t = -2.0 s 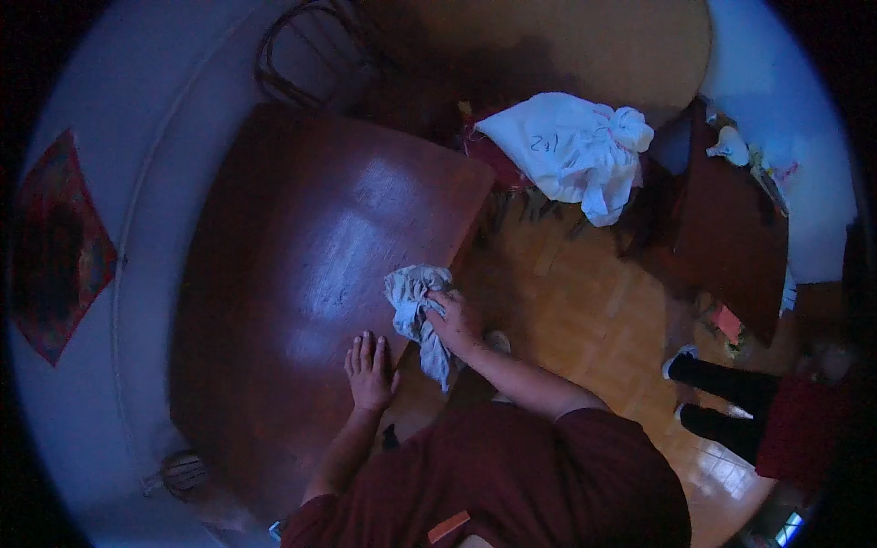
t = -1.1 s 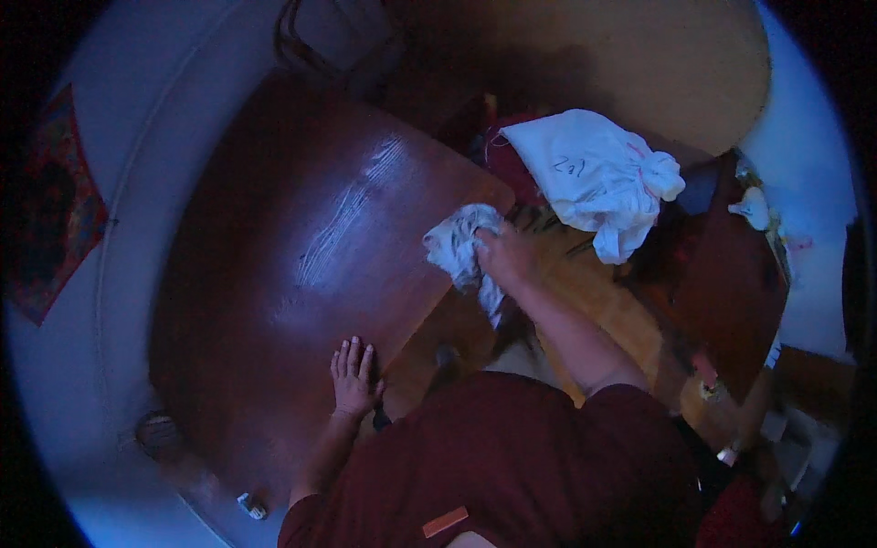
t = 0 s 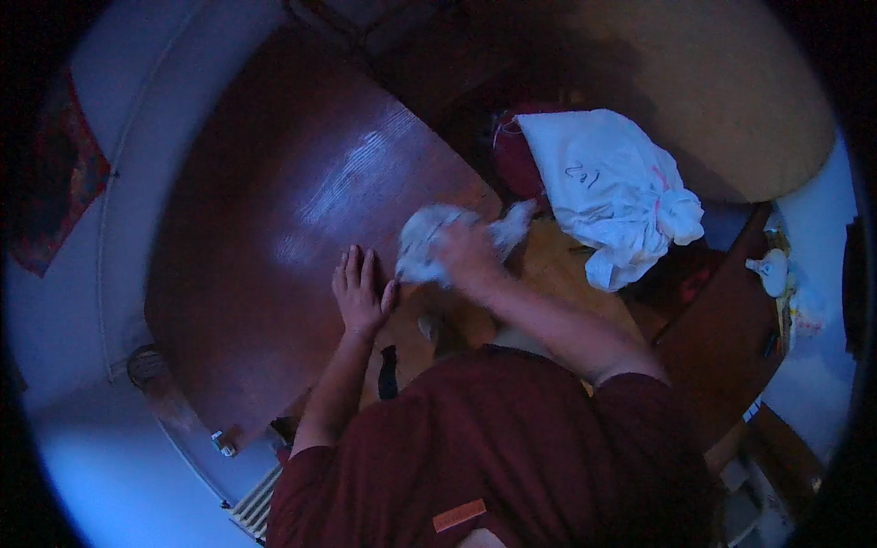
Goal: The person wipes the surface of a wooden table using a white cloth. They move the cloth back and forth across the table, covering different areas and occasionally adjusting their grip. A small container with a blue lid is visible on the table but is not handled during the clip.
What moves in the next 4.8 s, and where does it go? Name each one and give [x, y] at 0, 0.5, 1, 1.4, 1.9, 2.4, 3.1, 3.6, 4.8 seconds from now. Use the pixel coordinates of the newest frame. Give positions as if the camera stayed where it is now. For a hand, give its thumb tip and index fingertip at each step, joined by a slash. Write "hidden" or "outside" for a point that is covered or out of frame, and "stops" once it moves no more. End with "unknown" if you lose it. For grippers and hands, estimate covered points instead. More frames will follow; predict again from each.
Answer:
white cleaning cloth: [437, 241] [462, 211] [511, 179] [481, 201] [434, 163] [443, 165] [486, 184] [454, 169] [387, 117]
left hand: [390, 283]/[369, 253] [385, 279]/[368, 251] [383, 278]/[368, 250] [381, 281]/[368, 253] [376, 283]/[363, 256] [379, 287]/[365, 258] [390, 276]/[374, 248] [388, 292]/[374, 262] [363, 245]/[353, 228]
right hand: [435, 257]/[439, 247] [466, 224]/[461, 215] [521, 191]/[516, 175] [485, 218]/[492, 192] [439, 156]/[444, 142] [439, 162]/[443, 145] [480, 173]/[489, 158] [437, 150]/[442, 143] [398, 108]/[403, 82]

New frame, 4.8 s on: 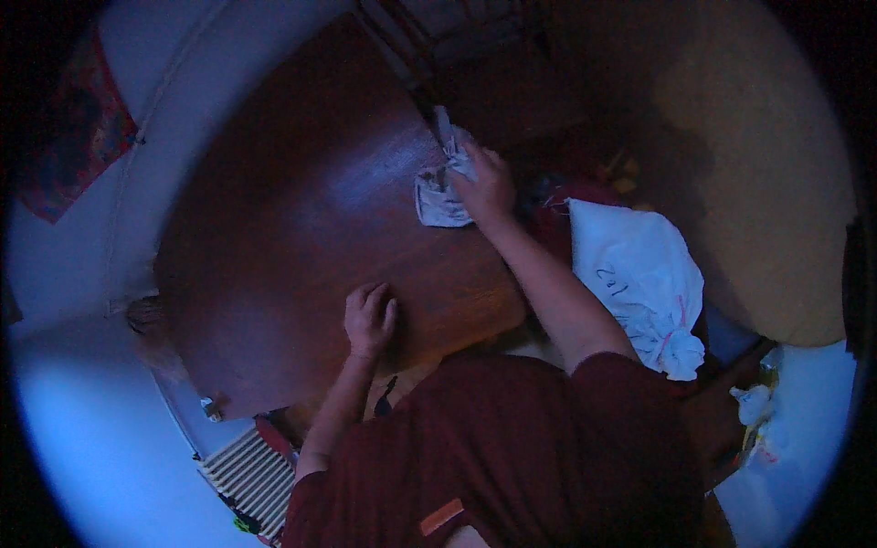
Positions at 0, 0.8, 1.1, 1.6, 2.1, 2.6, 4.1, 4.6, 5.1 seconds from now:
white cleaning cloth: [444, 182] [391, 159] [434, 203] [486, 292] [427, 193] [453, 217] [456, 182] [515, 287] [428, 149]
left hand: [389, 303]/[382, 284] [380, 271]/[361, 248] [380, 270]/[362, 246] unknown
right hand: [458, 176]/[471, 146] [403, 183]/[382, 147] [409, 219]/[404, 190] [489, 310]/[472, 296] [430, 191]/[413, 174] [448, 203]/[435, 169] [447, 146]/[447, 136] [516, 270]/[515, 248] [433, 127]/[437, 113]

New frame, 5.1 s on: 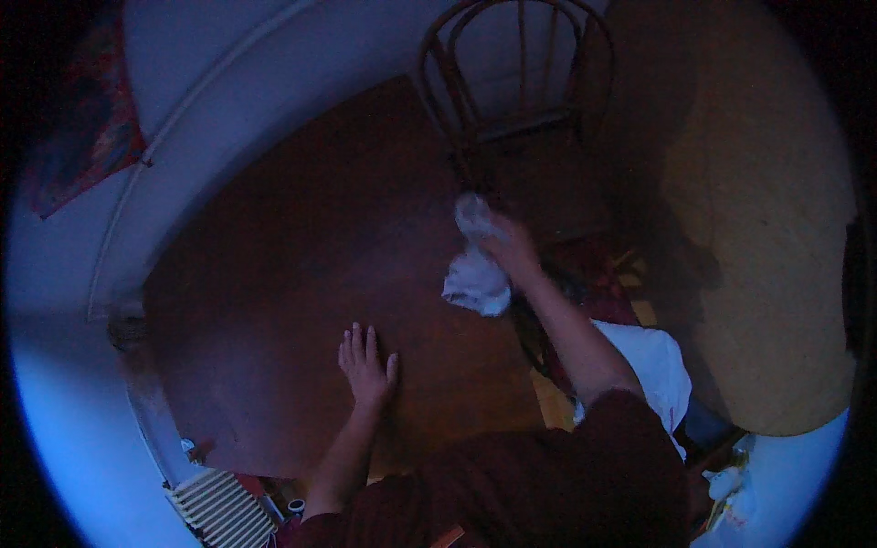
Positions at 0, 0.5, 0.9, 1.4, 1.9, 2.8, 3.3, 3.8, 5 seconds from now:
white cleaning cloth: [476, 262] [459, 215] [474, 263] [433, 174] [440, 159] [453, 141] [460, 147] [538, 330] [553, 415]
right hand: [486, 241]/[489, 222] [452, 178]/[460, 159] [476, 248]/[481, 227] [440, 148]/[444, 129] [433, 123]/[443, 107] [446, 115]/[450, 93] [450, 115]/[459, 99] [545, 323]/[544, 295] [554, 406]/[554, 382]

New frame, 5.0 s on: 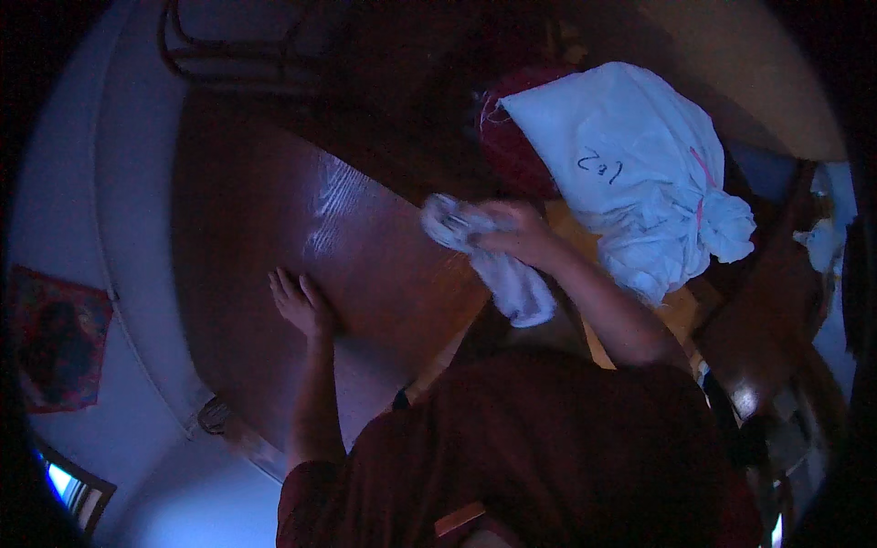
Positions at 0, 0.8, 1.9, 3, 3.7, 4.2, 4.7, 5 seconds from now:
white cleaning cloth: [486, 252] [506, 252] [425, 328] [514, 248] [511, 234] [489, 247] [401, 374] [503, 245]
left hand: [303, 277]/[278, 268] [361, 319]/[339, 296] [398, 336]/[377, 313] [388, 381]/[380, 369] unknown
right hand: [475, 243]/[462, 215] [505, 243]/[512, 222] [421, 331]/[433, 311] [491, 256]/[513, 234] [494, 246]/[510, 224] [490, 249]/[494, 232] [409, 345]/[415, 329] [489, 253]/[507, 223]

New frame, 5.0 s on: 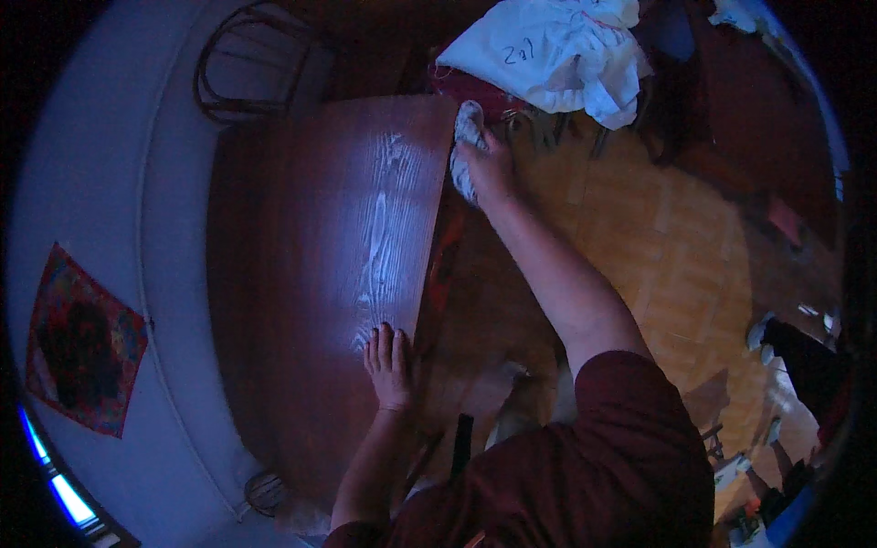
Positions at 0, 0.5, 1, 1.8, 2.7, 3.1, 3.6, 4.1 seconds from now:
white cleaning cloth: [467, 149] [444, 293] [418, 388] [423, 363] [430, 273] [426, 350] [417, 394] [416, 359]
left hand: [416, 357]/[397, 333] [410, 358]/[396, 334] [405, 409]/[389, 391] [402, 435]/[381, 417] stops
right hand: [454, 154]/[462, 134] [432, 278]/[437, 253] [414, 390]/[415, 366] [419, 353]/[422, 330] [425, 269]/[430, 247] [426, 325]/[430, 303] [416, 386]/[421, 362] [413, 363]/[418, 341]

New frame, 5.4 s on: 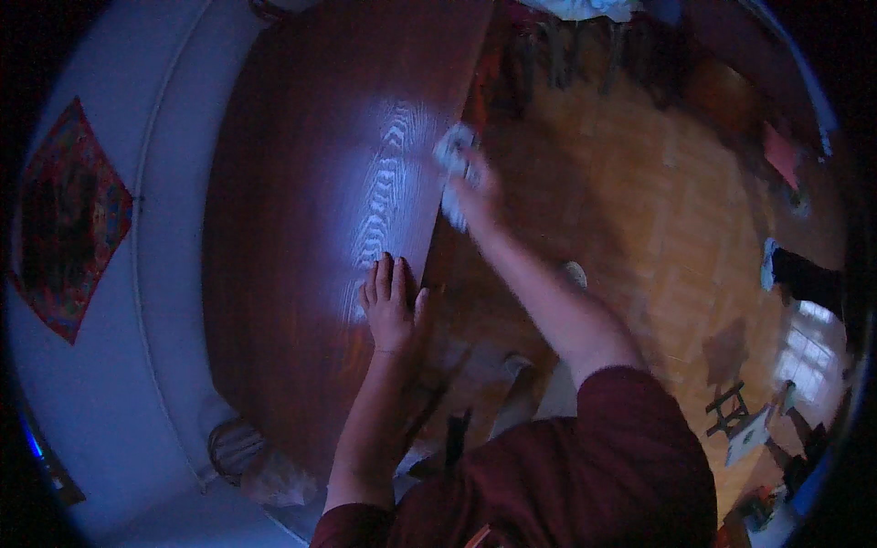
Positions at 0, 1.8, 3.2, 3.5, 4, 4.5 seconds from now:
white cleaning cloth: [456, 169] [451, 190] [413, 269] [390, 357] [447, 238] [420, 336]
left hand: [417, 291]/[397, 262] [393, 307]/[380, 282] [390, 420]/[360, 401] [387, 416]/[363, 397] stops
right hand: [447, 183]/[453, 160] [448, 185]/[457, 171] [413, 258]/[408, 238] [400, 366]/[397, 347] [433, 268]/[444, 246] [421, 340]/[425, 319]

